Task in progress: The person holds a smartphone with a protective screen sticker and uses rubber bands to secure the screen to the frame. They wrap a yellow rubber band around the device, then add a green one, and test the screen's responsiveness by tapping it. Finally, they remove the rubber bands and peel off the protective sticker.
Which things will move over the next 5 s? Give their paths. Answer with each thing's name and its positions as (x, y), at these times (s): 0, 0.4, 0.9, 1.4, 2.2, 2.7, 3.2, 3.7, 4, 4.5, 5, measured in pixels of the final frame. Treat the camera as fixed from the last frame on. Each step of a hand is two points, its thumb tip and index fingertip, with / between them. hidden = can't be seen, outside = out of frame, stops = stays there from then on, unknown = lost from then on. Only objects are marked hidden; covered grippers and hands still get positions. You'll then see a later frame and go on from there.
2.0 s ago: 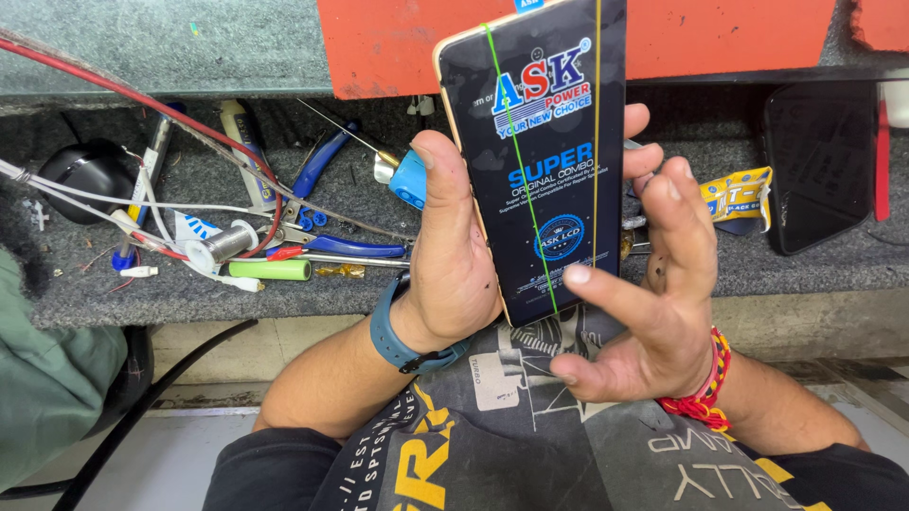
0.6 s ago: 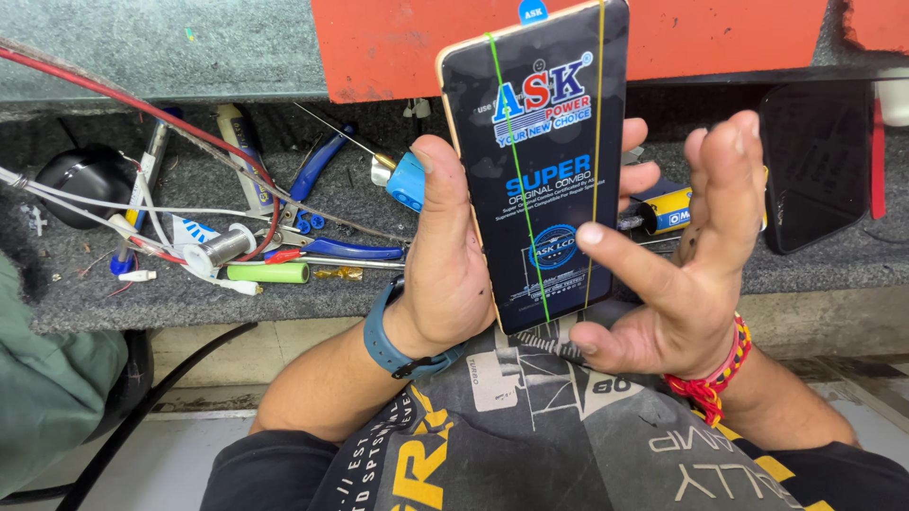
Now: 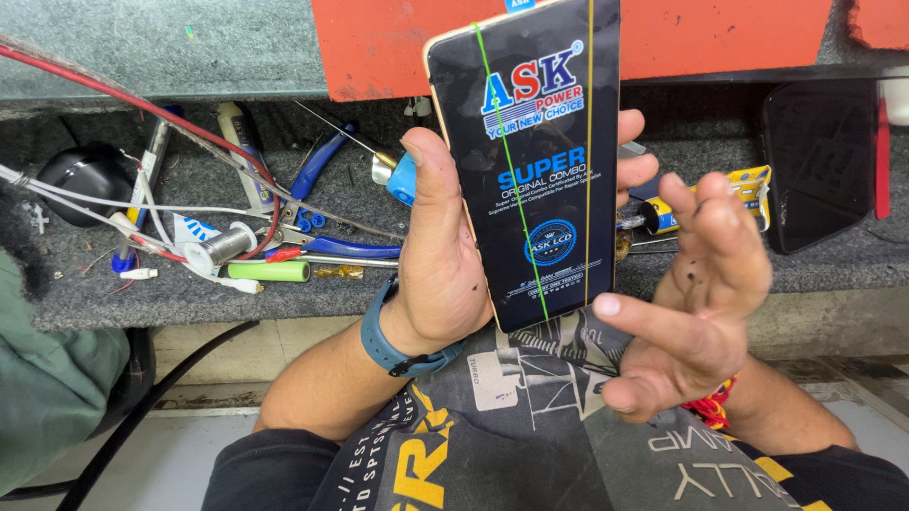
gold smartphone with screen sticker and rubber bands: (534, 163) (539, 165) (542, 167) (545, 169) (543, 170) (543, 167) (576, 149) (573, 126) (576, 125) (584, 139) (584, 143)
left hand: (400, 131)/(586, 102) (407, 128)/(592, 106) (414, 132)/(598, 97) (415, 161)/(581, 106) (409, 168)/(574, 120) (402, 143)/(580, 95) (438, 199)/(562, 113) (529, 228)/(537, 92) (539, 234)/(535, 101) (553, 231)/(553, 128) (551, 235)/(552, 128)
right hand: (617, 399)/(603, 301) (584, 410)/(569, 318) (589, 420)/(567, 315) (551, 319)/(576, 210) (576, 303)/(575, 206) (587, 305)/(559, 203) (622, 263)/(581, 150) (617, 239)/(590, 129) (618, 230)/(592, 125) (603, 205)/(578, 161) (608, 196)/(576, 161)

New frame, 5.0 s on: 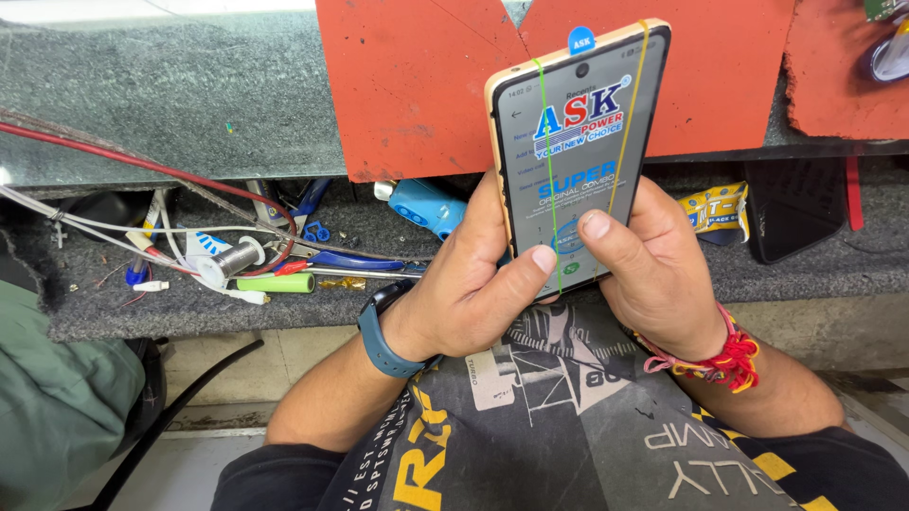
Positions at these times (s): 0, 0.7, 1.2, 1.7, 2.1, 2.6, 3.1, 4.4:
left hand: (546, 255)/(542, 157) (494, 246)/(533, 149) (492, 244)/(538, 153) (505, 253)/(537, 155) (495, 246)/(536, 158) (484, 240)/(539, 155) (492, 239)/(537, 148) (511, 261)/(541, 159)
right hand: (597, 217)/(566, 187) (573, 308)/(562, 181) (589, 290)/(561, 193) (528, 313)/(554, 177) (573, 294)/(558, 170) (583, 284)/(553, 184) (566, 291)/(551, 185) (561, 260)/(560, 183)

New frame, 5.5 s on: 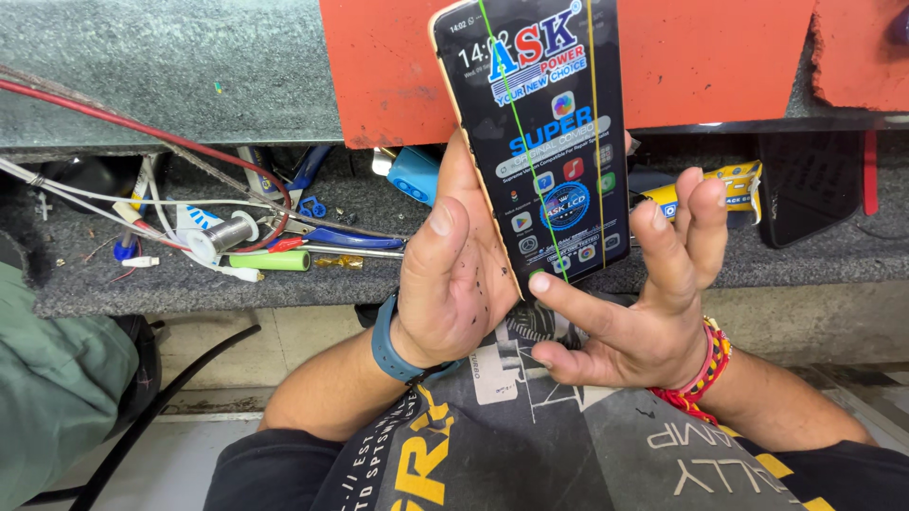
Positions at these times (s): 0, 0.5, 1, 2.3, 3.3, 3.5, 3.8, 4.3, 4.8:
gold smartphone with screen sticker and rubber bands: (545, 139) (544, 141) (541, 142) (530, 142) (556, 154) stops
left hand: (440, 201)/(527, 104) (435, 200)/(518, 103) (433, 200)/(518, 98) (418, 196)/(512, 94) (429, 191)/(541, 123) (448, 190)/(541, 139) (447, 191)/(536, 136) (448, 189)/(536, 138) (450, 192)/(546, 150)
right hand: (532, 350)/(537, 282) (529, 361)/(533, 282) (528, 356)/(536, 270) (546, 359)/(548, 281) (638, 314)/(652, 161) (659, 300)/(646, 171) (659, 297)/(644, 165) (661, 284)/(641, 159) (661, 283)/(644, 165)

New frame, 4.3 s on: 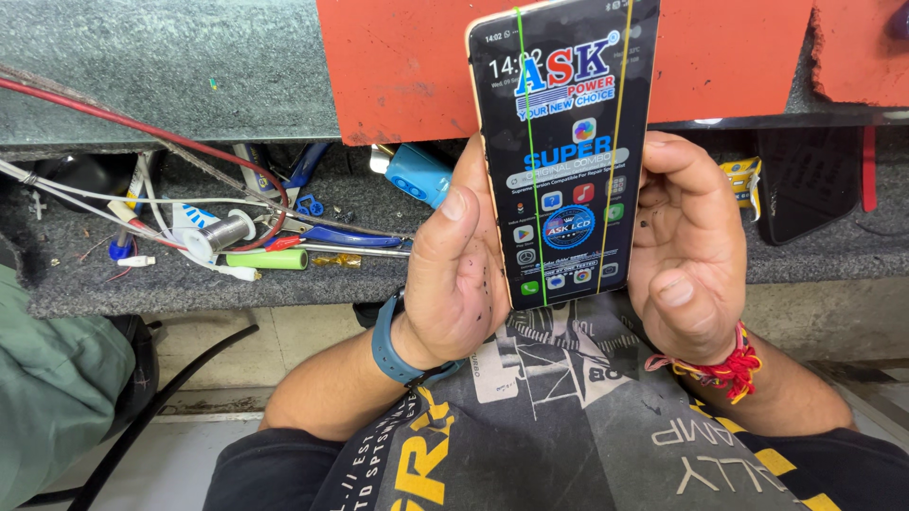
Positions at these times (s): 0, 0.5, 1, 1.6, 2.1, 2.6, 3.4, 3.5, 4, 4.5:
gold smartphone with screen sticker and rubber bands: (562, 153) (567, 156) (570, 154) (558, 150) (559, 148) (563, 153) (581, 165) (582, 165) (574, 156) (569, 151)
left hand: (453, 186)/(542, 135) (455, 189)/(552, 147) (453, 184)/(552, 141) (445, 175)/(548, 115) (442, 179)/(549, 114) (448, 181)/(553, 119) (463, 184)/(569, 128) (467, 185)/(570, 131) (456, 182)/(559, 118) (450, 172)/(560, 116)
right hand: (668, 283)/(647, 156) (668, 282)/(650, 162) (683, 277)/(654, 165) (678, 273)/(674, 154) (571, 373)/(564, 291) (621, 327)/(640, 216) (612, 313)/(626, 187) (620, 307)/(654, 165) (567, 374)/(563, 281) (551, 384)/(543, 293)

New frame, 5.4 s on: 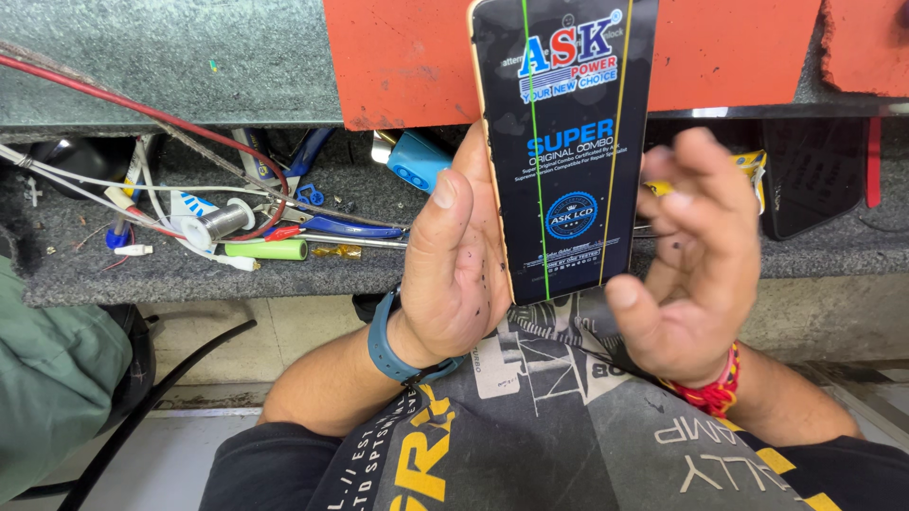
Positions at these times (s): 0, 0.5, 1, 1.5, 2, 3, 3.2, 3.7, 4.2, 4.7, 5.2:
gold smartphone with screen sticker and rubber bands: (567, 145) (572, 151) (561, 143) (488, 125) (479, 121) (502, 140) (509, 140) (507, 141) (557, 145) (562, 146) (564, 149)
left hand: (445, 169)/(553, 114) (454, 208)/(545, 123) (441, 209)/(536, 123) (360, 218)/(446, 74) (350, 226)/(438, 83) (397, 269)/(467, 97) (405, 271)/(474, 96) (406, 267)/(484, 108) (440, 223)/(521, 125) (436, 214)/(528, 132) (441, 216)/(531, 137)
right hand: (614, 287)/(674, 191) (570, 273)/(599, 174) (589, 269)/(633, 158) (558, 289)/(627, 276) (592, 276)/(658, 244) (638, 241)/(647, 203) (621, 228)/(641, 213) (653, 230)/(638, 204) (649, 224)/(593, 182) (590, 270)/(594, 181) (580, 273)/(593, 184)

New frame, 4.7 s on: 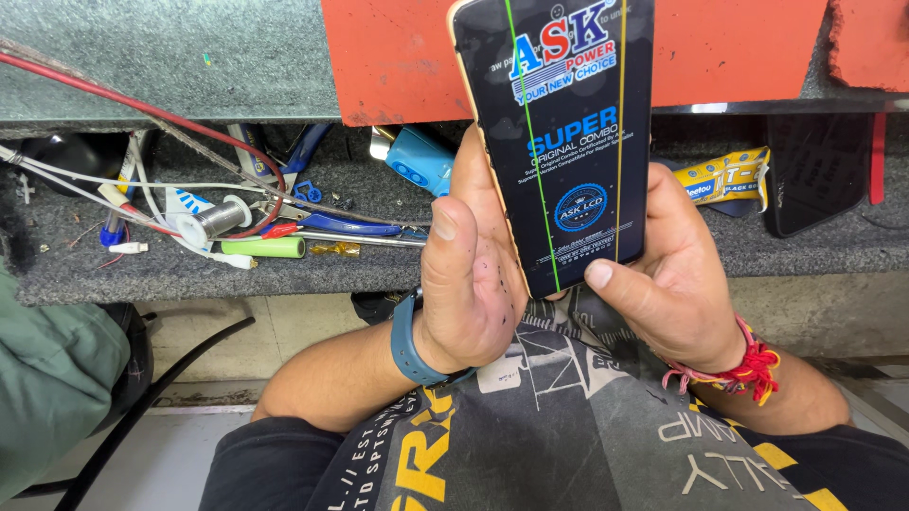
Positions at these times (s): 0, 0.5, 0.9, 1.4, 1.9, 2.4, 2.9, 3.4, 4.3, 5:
gold smartphone with screen sticker and rubber bands: (565, 139) (567, 142) (569, 140) (577, 147) (570, 231) (567, 194) (543, 196) (610, 187) (761, 50) (761, 38)
left hand: (437, 207)/(530, 124) (442, 209)/(534, 129) (445, 207)/(532, 123) (495, 189)/(552, 121) (487, 169)/(580, 107) (509, 204)/(546, 147) (554, 187)/(548, 147) (603, 235)/(620, 179) (708, 79)/(688, 25) (713, 57)/(674, 26)
right hand: (592, 265)/(597, 175) (582, 269)/(596, 178) (564, 269)/(595, 181) (596, 268)/(585, 182) (662, 277)/(547, 215) (638, 273)/(594, 223) (600, 305)/(632, 198) (617, 254)/(647, 161) (804, 102)/(898, 39) (804, 88)/(791, 55)

